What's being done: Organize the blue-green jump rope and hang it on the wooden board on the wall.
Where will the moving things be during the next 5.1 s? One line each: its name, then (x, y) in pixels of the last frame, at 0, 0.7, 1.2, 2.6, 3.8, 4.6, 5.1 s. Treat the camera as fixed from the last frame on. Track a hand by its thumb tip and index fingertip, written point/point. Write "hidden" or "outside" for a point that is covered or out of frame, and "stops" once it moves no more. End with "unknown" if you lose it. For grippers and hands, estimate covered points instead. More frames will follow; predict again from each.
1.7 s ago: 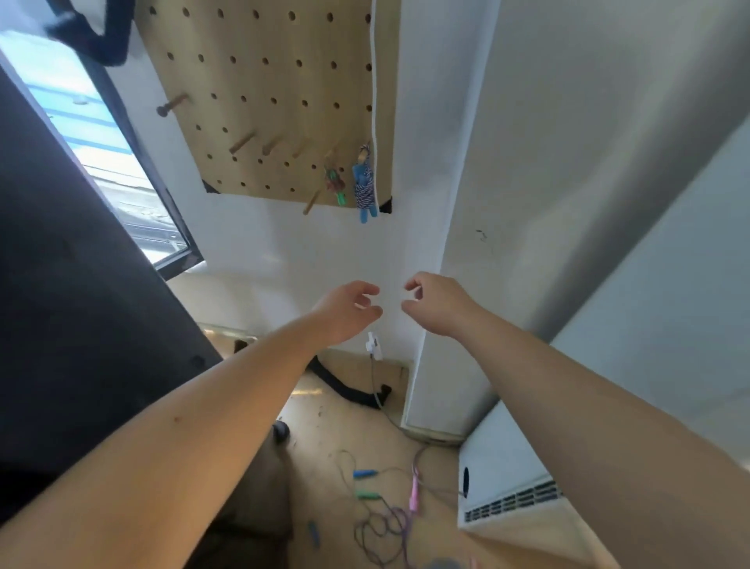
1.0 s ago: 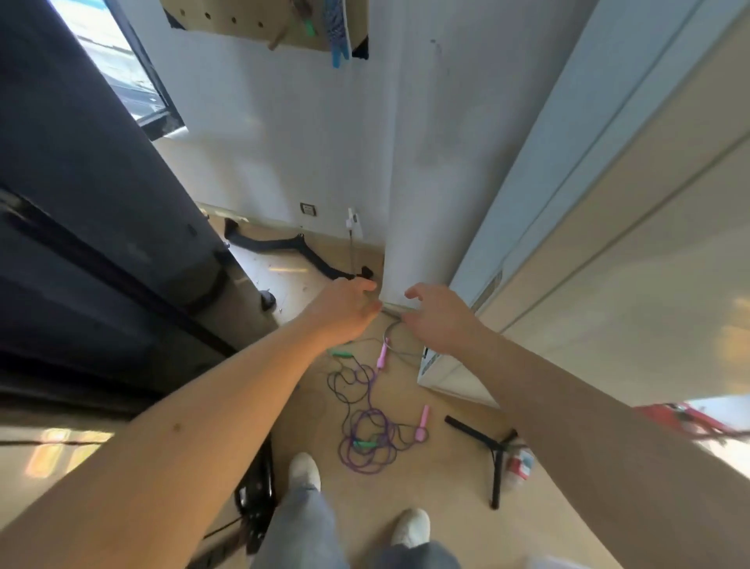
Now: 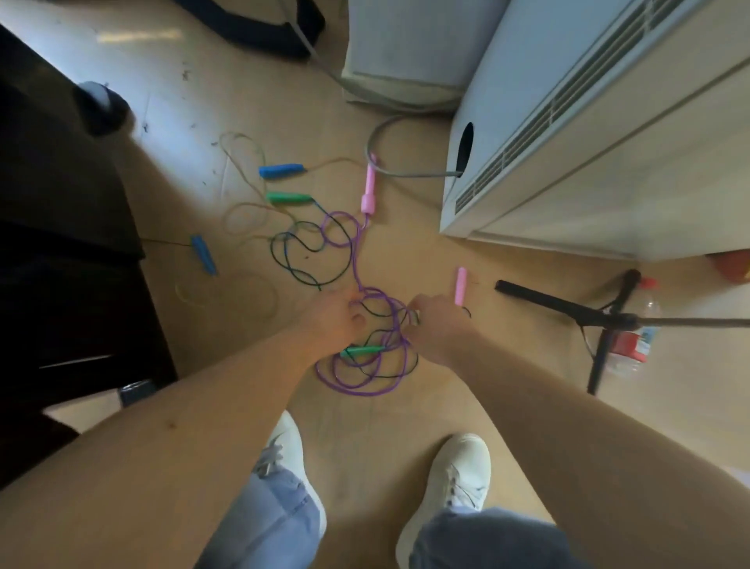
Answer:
blue-green jump rope with green handles: (328, 279) (334, 298) (375, 331) (364, 564) (460, 343) (470, 349) (486, 374)
purple jump rope with pink handles: (375, 323) (375, 323) (392, 384) outside (469, 504) (457, 471) (484, 501)
left hand: (357, 316)/(358, 299) (376, 354)/(371, 344) (368, 345)/(368, 336) unknown
right hand: (410, 324)/(410, 311) (400, 344)/(396, 327) (408, 328)/(411, 328) (610, 536)/(607, 434) (650, 255)/(626, 209) (709, 267)/(672, 246) (649, 277)/(629, 264)

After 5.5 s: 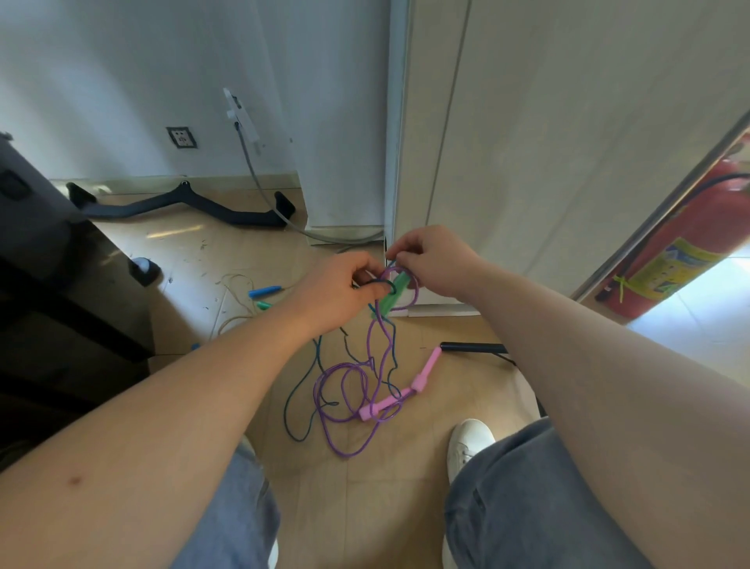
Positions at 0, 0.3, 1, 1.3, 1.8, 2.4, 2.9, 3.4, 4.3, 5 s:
blue-green jump rope with green handles: (377, 312) (375, 313) (375, 304) (375, 305) (375, 308) (374, 300) (355, 287) (365, 282) (362, 278) (350, 298)
purple jump rope with pink handles: (369, 385) (371, 387) (372, 386) (368, 388) (366, 390) (369, 391) (365, 400) stops
left hand: (388, 284)/(389, 277) (381, 270)/(377, 268) (369, 272)/(368, 268) (368, 276)/(365, 271) (367, 265)/(362, 288) (361, 246)/(376, 267) (346, 280)/(369, 270) (345, 275)/(370, 248) (353, 268)/(362, 269) (335, 270)/(356, 238)
right hand: (402, 255)/(388, 259) (376, 268)/(376, 269) (397, 299)/(383, 261) (410, 293)/(398, 279) (416, 282)/(393, 263) (418, 257)/(396, 250) (421, 204)/(409, 217) (395, 267)/(384, 254) (415, 226)/(406, 238) (385, 286)/(375, 282)

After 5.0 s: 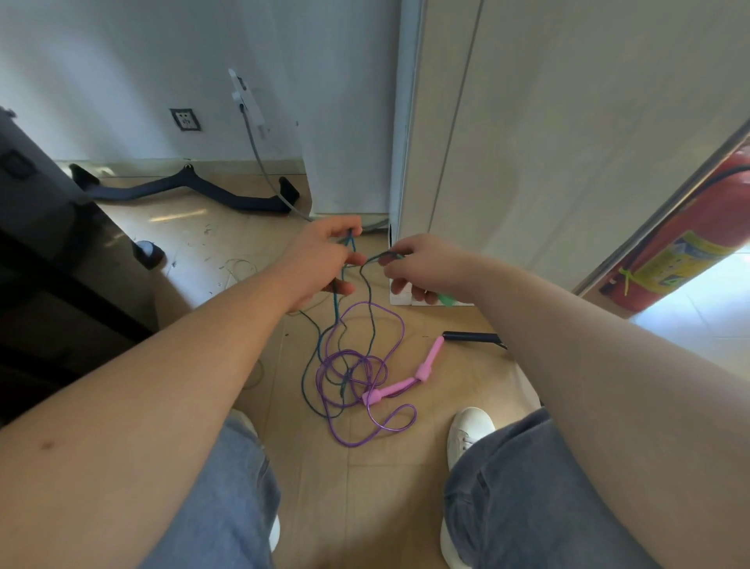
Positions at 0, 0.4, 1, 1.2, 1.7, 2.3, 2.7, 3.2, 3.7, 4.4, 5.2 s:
blue-green jump rope with green handles: (356, 282) (354, 289) (376, 292) (366, 291) (349, 300) (356, 310) (367, 293) (371, 298) (373, 301) (389, 316) (383, 320)
left hand: (342, 253)/(364, 221) (332, 236)/(336, 185) (377, 256)/(381, 265) (354, 228)/(367, 236) (302, 188)/(315, 189) (349, 238)/(358, 251) (314, 195)/(327, 205) (298, 188)/(316, 190) (310, 199)/(325, 206) (334, 209)/(343, 220) (355, 230)/(372, 232)
right hand: (392, 271)/(382, 266) (342, 314)/(343, 314) (375, 226)/(373, 240) (368, 225)/(372, 243) (344, 333)/(347, 339) (341, 278)/(349, 291) (360, 309)/(374, 319) (369, 320)/(383, 330) (368, 300)/(377, 315) (374, 294)/(375, 310) (363, 287)/(364, 296)

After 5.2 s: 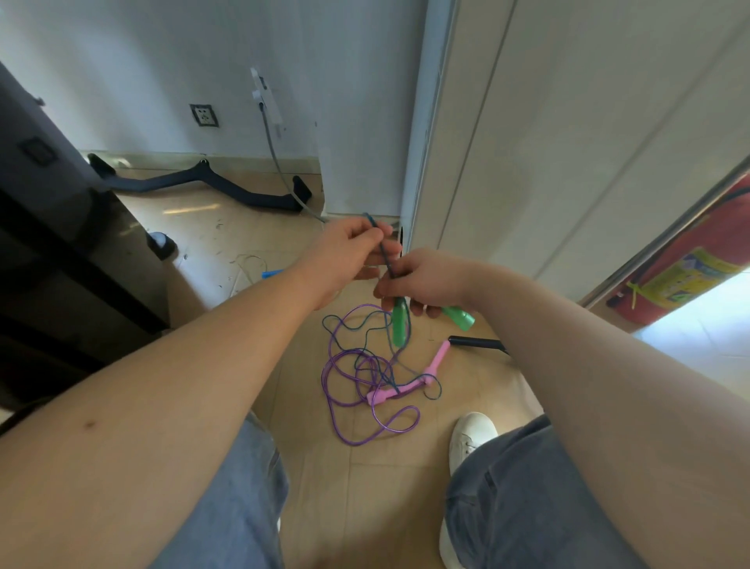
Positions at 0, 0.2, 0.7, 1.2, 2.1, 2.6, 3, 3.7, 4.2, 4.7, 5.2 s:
blue-green jump rope with green handles: (398, 319) (402, 316) (398, 305) (399, 291) (381, 268) (391, 272) (385, 241) (369, 321) (365, 249) (368, 309) (396, 236)
left hand: (376, 230)/(392, 232) (353, 209)/(365, 208) (380, 254)/(387, 252) (390, 265)/(398, 265) (354, 245)/(376, 262) (367, 256)/(390, 252) (376, 247)/(387, 259) (388, 279)/(375, 307) (352, 261)/(355, 285) (397, 261)/(366, 279) (382, 254)/(363, 291)
right hand: (380, 285)/(381, 294) (383, 303)/(386, 307) (407, 283)/(394, 280) (389, 258)/(383, 235) (384, 274)/(388, 288) (388, 274)/(383, 292) (379, 257)/(376, 266) (381, 320)/(383, 315) (378, 261)/(367, 250) (397, 306)/(406, 311) (409, 256)/(404, 252)

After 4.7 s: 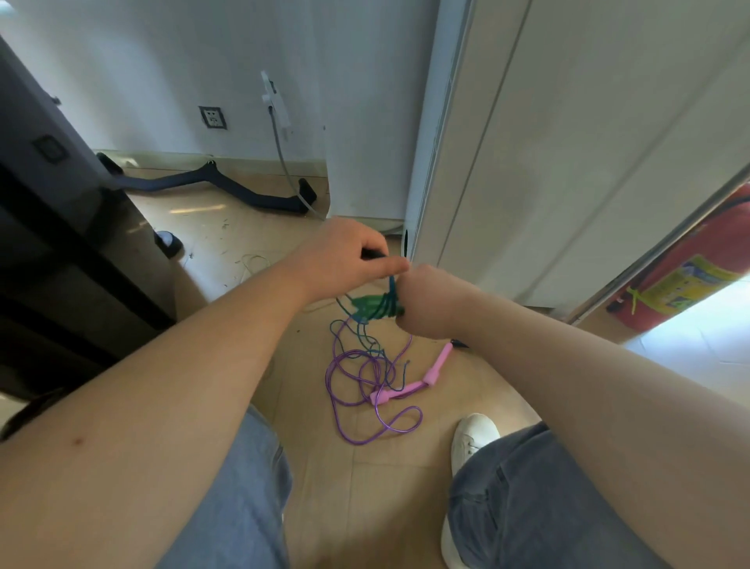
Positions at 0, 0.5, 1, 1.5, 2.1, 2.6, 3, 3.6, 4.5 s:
blue-green jump rope with green handles: (380, 306) (407, 236) (369, 292) (391, 300) (415, 241) (379, 276) (414, 265) (412, 229) (422, 262)
left hand: (409, 259)/(379, 276) (393, 253)/(375, 289) (387, 234)/(344, 263) (387, 244)/(345, 275) (407, 265)/(395, 298) (388, 236)/(355, 271) (410, 272)/(387, 293) (397, 243)/(385, 283) (425, 276)/(387, 295)
right hand: (407, 305)/(416, 309) (420, 256)/(414, 252) (386, 301)/(404, 304) (411, 293)/(414, 295) (426, 264)/(424, 249) (391, 292)/(387, 287) (434, 279)/(432, 278) (416, 252)/(413, 252) (434, 275)/(444, 280)

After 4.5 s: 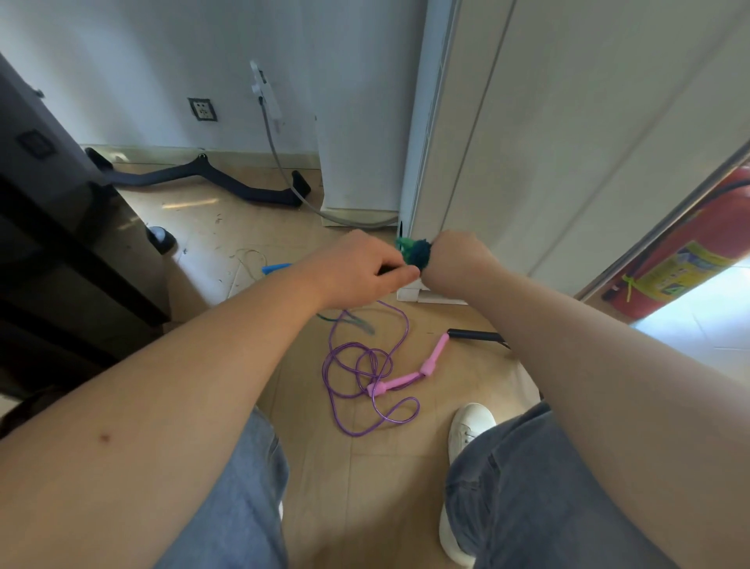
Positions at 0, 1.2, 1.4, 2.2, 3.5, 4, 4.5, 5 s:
blue-green jump rope with green handles: (415, 252) (362, 303) (368, 259) (375, 233) (405, 222) (393, 225) (392, 226) (395, 216)
left hand: (417, 265)/(379, 286) (388, 240)/(340, 269) (357, 251)/(355, 255) (368, 222)/(373, 231) (373, 207)/(376, 188) (359, 176)/(375, 185) (366, 191)/(377, 177) (363, 195)/(376, 182)
right hand: (427, 265)/(438, 270) (369, 307)/(378, 302) (365, 277)/(371, 272) (407, 251)/(400, 217) (389, 228)/(391, 205) (376, 237)/(378, 210) (375, 241)/(375, 213) (381, 222)/(379, 195)

